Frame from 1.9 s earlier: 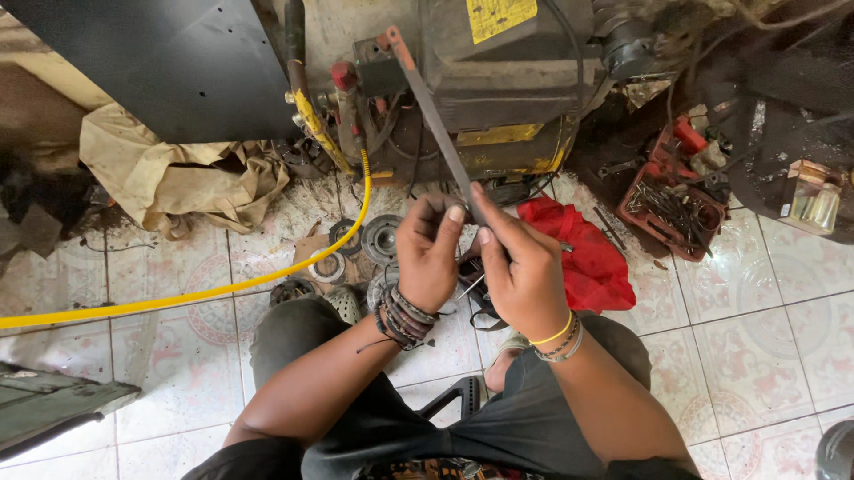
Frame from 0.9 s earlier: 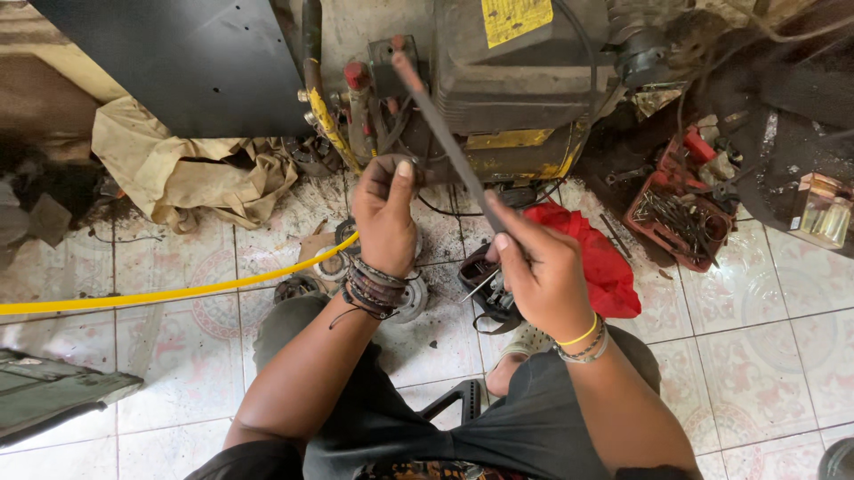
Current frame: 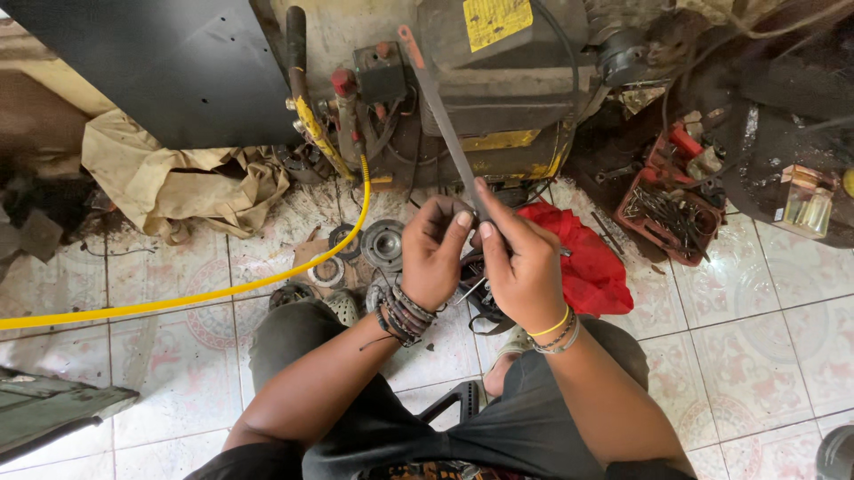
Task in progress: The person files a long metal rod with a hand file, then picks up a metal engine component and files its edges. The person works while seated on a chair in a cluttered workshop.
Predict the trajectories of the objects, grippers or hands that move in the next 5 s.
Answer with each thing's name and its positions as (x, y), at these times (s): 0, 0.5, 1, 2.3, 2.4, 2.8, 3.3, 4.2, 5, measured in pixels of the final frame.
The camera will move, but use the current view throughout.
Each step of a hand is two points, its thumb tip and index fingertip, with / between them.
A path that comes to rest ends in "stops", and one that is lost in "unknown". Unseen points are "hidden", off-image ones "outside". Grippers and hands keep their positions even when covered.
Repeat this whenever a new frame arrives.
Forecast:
hacksaw blade with orange tip: (454, 144) (444, 160) (430, 178) (457, 145) (453, 149) (458, 144) (459, 145) (458, 144) (439, 171)
small metal engine part: (472, 216) (450, 198) (418, 174) (472, 212) (464, 205) (473, 211) (475, 213) (457, 203) (435, 185)
left hand: (469, 213)/(471, 217) (441, 197)/(448, 200) (412, 174)/(418, 177) (466, 209)/(471, 214) (455, 201)/(460, 206) (472, 210)/(475, 215) (467, 210)/(473, 217) (448, 199)/(456, 208) (427, 182)/(436, 190)
right hand: (490, 222)/(476, 184) (482, 225)/(463, 181) (472, 234)/(449, 198) (491, 218)/(478, 179) (488, 223)/(474, 183) (492, 220)/(479, 182) (494, 222)/(480, 182) (495, 224)/(482, 183) (480, 231)/(458, 195)

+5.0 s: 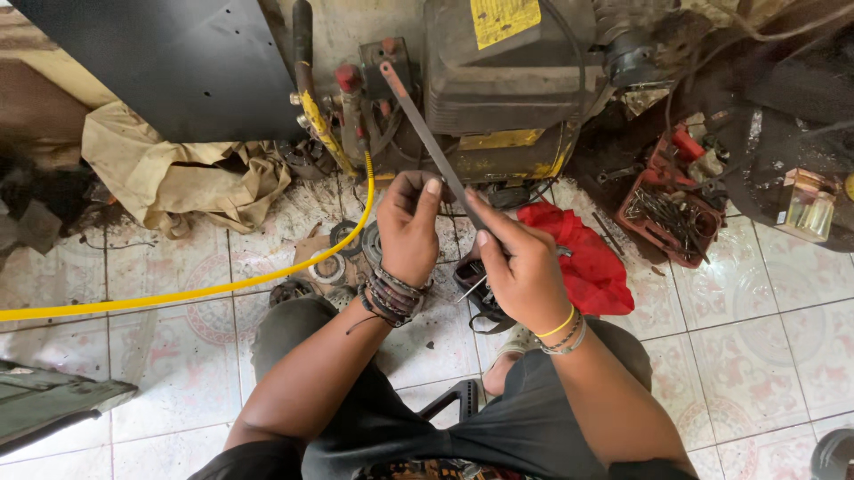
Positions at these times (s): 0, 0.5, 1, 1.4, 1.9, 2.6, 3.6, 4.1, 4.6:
hacksaw blade with orange tip: (446, 168) (471, 141) (466, 140) (459, 146) (452, 148) (430, 169) (463, 138) stops
small metal engine part: (440, 181) (448, 182) (476, 208) (469, 204) (461, 201) (414, 167) (473, 207) (476, 211) (471, 206)
left hand: (433, 178)/(442, 186) (441, 179)/(448, 185) (468, 205)/(471, 206) (460, 199)/(465, 205) (453, 197)/(458, 202) (407, 166)/(417, 171) (463, 201)/(468, 207) (472, 208)/(475, 213) (461, 202)/(466, 207)
right hand: (486, 229)/(465, 192) (506, 225)/(496, 179) (500, 224)/(494, 180) (494, 228)/(484, 186) (487, 226)/(473, 184) (476, 236)/(453, 202) (495, 224)/(486, 183) stops

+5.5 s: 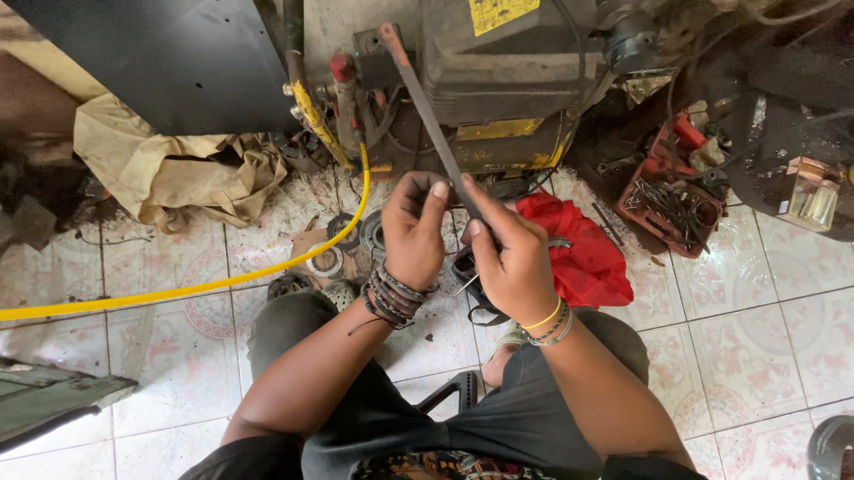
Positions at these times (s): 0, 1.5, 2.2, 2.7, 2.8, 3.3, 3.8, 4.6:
hacksaw blade with orange tip: (440, 141) (439, 145) (431, 152) (437, 163) (433, 165) (469, 123) stops
small metal engine part: (447, 185) (447, 186) (431, 171) (428, 166) (419, 160) (442, 169) (469, 191) (468, 195)
left hand: (440, 184)/(447, 187) (439, 184)/(446, 188) (426, 170)/(435, 177) (422, 164)/(432, 169) (411, 159)/(420, 163) (435, 168)/(442, 174) (466, 189)/(470, 193) (464, 189)/(470, 194)
right hand: (482, 219)/(465, 176) (482, 221)/(463, 178) (472, 224)/(451, 180) (469, 225)/(450, 184) (470, 228)/(448, 189) (491, 211)/(488, 162) stops

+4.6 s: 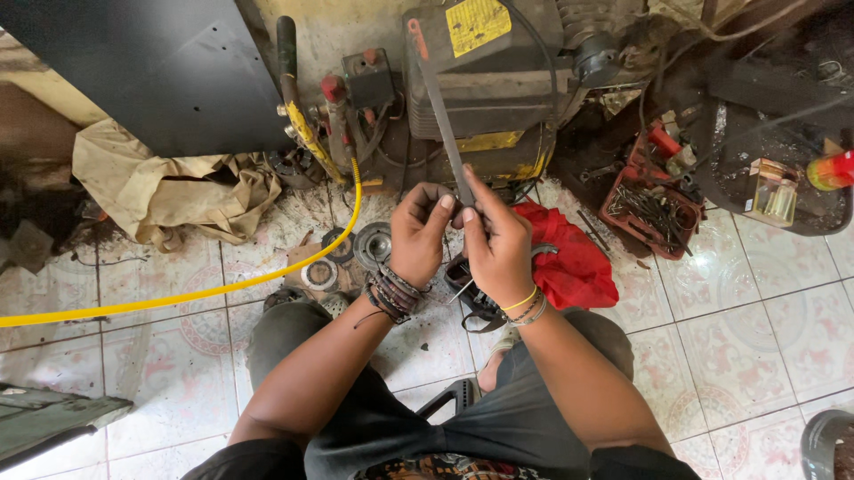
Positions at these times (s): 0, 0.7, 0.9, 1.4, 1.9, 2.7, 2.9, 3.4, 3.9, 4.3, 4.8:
hacksaw blade with orange tip: (448, 136) (431, 151) (427, 156) (430, 151) (416, 172) (445, 137) (436, 145) (425, 152) (432, 155) stops
small metal engine part: (454, 200) (442, 192) (435, 188) (438, 189) (404, 169) (455, 199) (443, 190) (431, 184) stops
left hand: (450, 194)/(455, 199) (434, 189)/(441, 195) (428, 185)/(434, 192) (430, 187)/(435, 191) (395, 168)/(405, 174) (449, 195)/(456, 200) (433, 187)/(440, 192) (426, 182)/(432, 186) stops
right hand: (474, 210)/(468, 172) (465, 216)/(449, 180) (462, 219)/(444, 182) (465, 216)/(447, 177) (454, 225)/(433, 193) (473, 212)/(468, 172) (466, 216)/(457, 174) (462, 218)/(447, 177) stops

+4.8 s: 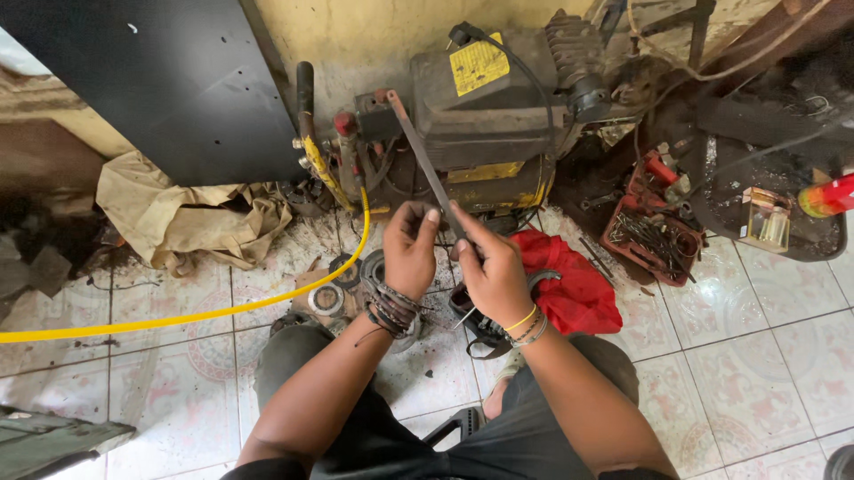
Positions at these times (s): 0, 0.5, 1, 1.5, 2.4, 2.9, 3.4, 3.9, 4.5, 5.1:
hacksaw blade with orange tip: (438, 187) (433, 188) (459, 165) (448, 168) (428, 193) (410, 210) (449, 168) (448, 169) (449, 169) (439, 183)
small metal engine part: (439, 211) (434, 209) (430, 202) (457, 225) (432, 214) (376, 186) (448, 216) (458, 226) (460, 228) (444, 217)
left hand: (433, 210)/(439, 216) (429, 207)/(434, 213) (423, 203)/(431, 203) (454, 222)/(458, 225) (425, 211)/(432, 216) (372, 187)/(383, 190) (445, 216)/(452, 216) (457, 222)/(461, 223) (456, 227)/(460, 232) (436, 215)/(442, 219)
right hand: (464, 244)/(449, 204) (464, 245)/(448, 208) (479, 236)/(475, 195) (478, 231)/(467, 197) (463, 248)/(443, 215) (455, 259)/(427, 229) (477, 239)/(470, 199) (477, 238)/(470, 202) (479, 239)/(470, 200) (467, 244)/(453, 206)

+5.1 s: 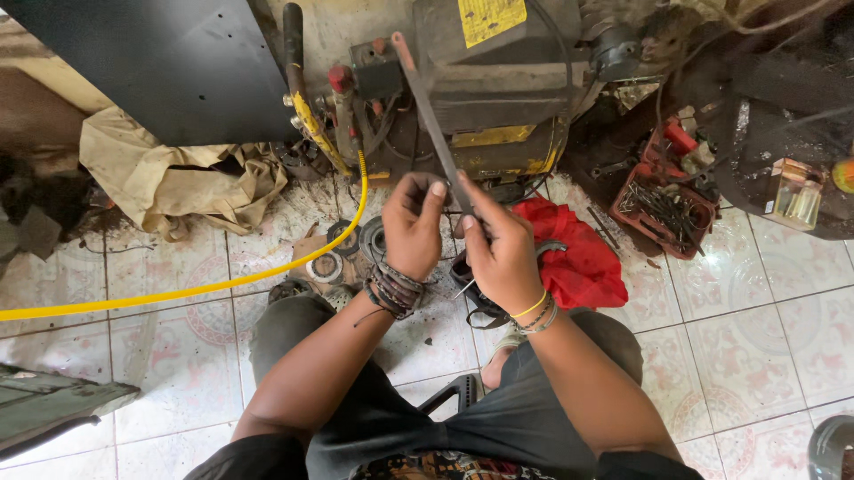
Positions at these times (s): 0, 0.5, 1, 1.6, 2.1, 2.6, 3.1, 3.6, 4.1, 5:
hacksaw blade with orange tip: (442, 147) (538, 115) (544, 123) (536, 120) (495, 125) (451, 141) (435, 140) (455, 133) (438, 145) (445, 142)
small metal engine part: (446, 185) (397, 161) (416, 190) (420, 196) (431, 198) (454, 207) (450, 205) (450, 200) (455, 208) (452, 207)
left hand: (437, 183)/(444, 187) (388, 164)/(400, 162) (407, 186)/(422, 183) (413, 195)/(425, 188) (422, 198)/(433, 191) (447, 204)/(449, 200) (442, 203)/(442, 197) (438, 196)/(439, 193) (450, 207)/(450, 200) (446, 205)/(445, 200)
right hand: (471, 216)/(456, 174) (523, 204)/(546, 154) (523, 209)/(539, 166) (517, 207)/(531, 166) (497, 224)/(507, 182) (480, 231)/(481, 187) (475, 226)/(468, 189) (482, 210)/(479, 178) (467, 216)/(469, 190) (468, 214)/(472, 188)

